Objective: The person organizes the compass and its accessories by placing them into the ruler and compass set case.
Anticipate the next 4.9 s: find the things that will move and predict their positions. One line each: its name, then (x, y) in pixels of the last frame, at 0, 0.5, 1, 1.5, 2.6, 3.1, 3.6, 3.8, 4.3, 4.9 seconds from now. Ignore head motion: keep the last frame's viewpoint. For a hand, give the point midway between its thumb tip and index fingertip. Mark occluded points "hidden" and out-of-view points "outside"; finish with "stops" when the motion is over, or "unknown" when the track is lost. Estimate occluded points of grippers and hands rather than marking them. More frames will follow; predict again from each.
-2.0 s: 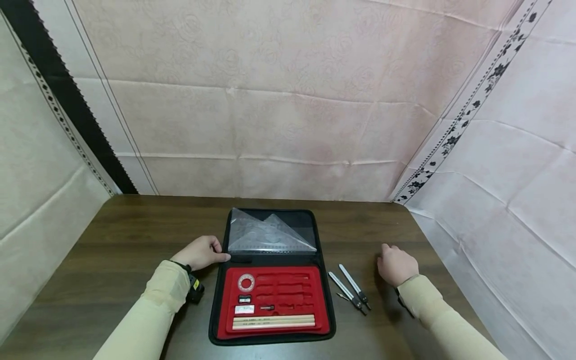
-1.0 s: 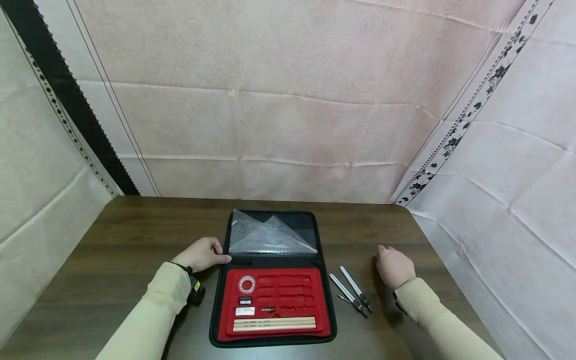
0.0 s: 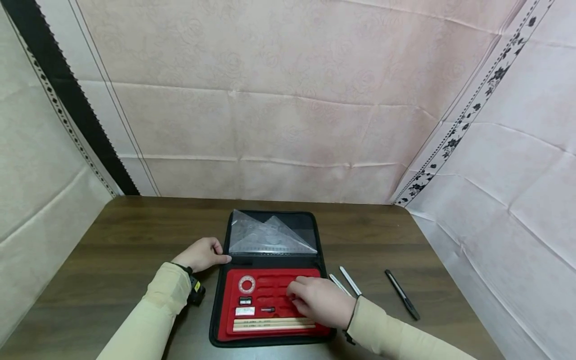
right hand: (288, 302) (280, 312) (280, 312) (284, 316) (290, 318) (287, 312) (285, 313) (283, 314) (287, 313) (289, 319)

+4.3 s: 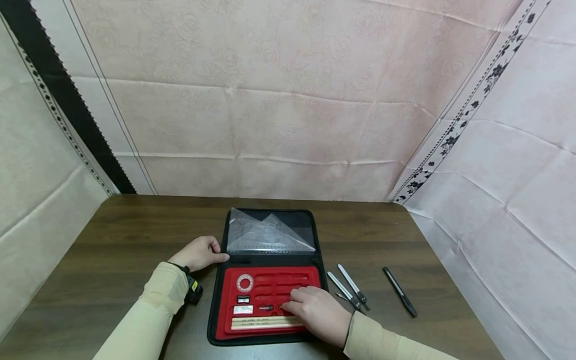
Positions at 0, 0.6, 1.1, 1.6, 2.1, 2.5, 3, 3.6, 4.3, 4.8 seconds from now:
right hand: (285, 312) (287, 318) (286, 323) (289, 319) (292, 317) (288, 317) (291, 316) (331, 284) (339, 295) (339, 295)

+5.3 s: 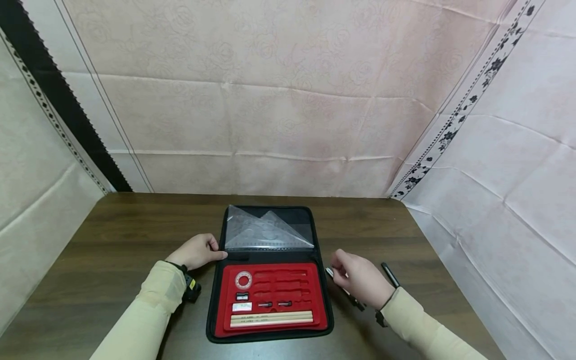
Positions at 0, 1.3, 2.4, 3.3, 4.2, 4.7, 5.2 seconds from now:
right hand: (332, 269) (298, 306) (305, 309) (306, 312) (349, 275) (345, 287) (344, 288)

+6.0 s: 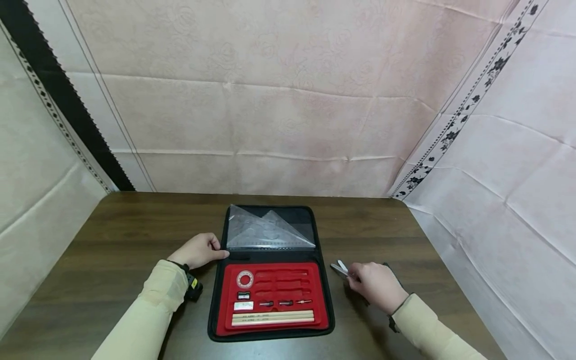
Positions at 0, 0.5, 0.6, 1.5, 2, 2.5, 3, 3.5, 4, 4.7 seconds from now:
silver compass with black head: (347, 274) (318, 268) (305, 274) (282, 294) stops
right hand: (349, 278) (315, 275) (302, 281) (281, 299) (280, 300) (296, 298) (291, 299) (288, 299) (302, 301) (304, 295)

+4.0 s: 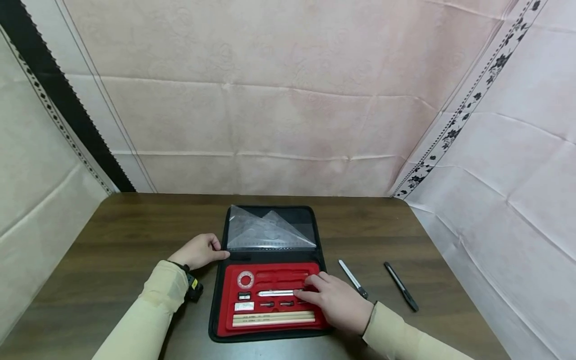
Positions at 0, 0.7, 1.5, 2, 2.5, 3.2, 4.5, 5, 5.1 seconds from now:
silver compass with black head: (354, 281) (354, 281) (351, 279) (349, 278) (351, 275) (345, 267) (281, 283) stops
right hand: (303, 302) (305, 295) (354, 276) (351, 281) (351, 278) (343, 270) (282, 291) stops

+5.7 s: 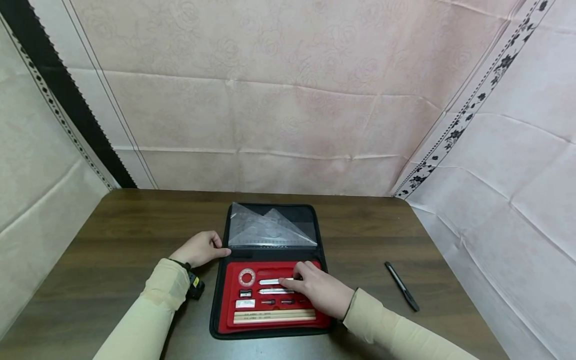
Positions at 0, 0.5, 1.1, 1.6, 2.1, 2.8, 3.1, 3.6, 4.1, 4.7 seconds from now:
black pen: (402, 286) (402, 286) (402, 286) (402, 286) (402, 286) (389, 267) (391, 268) (385, 265) (378, 262) (285, 267)
right hand: (287, 290) (287, 291) (289, 293) (289, 290) (330, 258) (382, 265) (389, 267) (391, 270) (379, 264) (286, 271)

